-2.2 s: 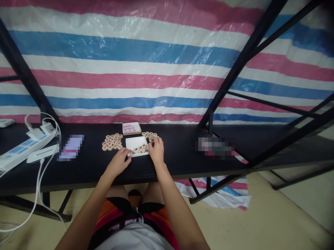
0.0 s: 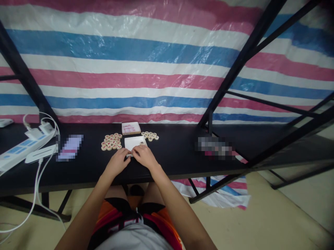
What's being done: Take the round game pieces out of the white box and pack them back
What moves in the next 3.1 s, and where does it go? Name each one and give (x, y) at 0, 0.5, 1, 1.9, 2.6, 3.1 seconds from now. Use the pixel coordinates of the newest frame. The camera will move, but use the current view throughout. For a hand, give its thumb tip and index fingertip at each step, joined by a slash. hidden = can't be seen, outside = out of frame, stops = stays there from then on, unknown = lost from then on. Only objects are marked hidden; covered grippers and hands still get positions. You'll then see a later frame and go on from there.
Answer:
round wooden game piece: (157, 138) (157, 138) (157, 138) (157, 138) (157, 138) (152, 143)
right hand: (133, 151)/(134, 153) (134, 151)/(134, 153) (134, 151)/(134, 154) (134, 151)/(134, 154) (155, 147)/(152, 139) (151, 144)/(150, 143)

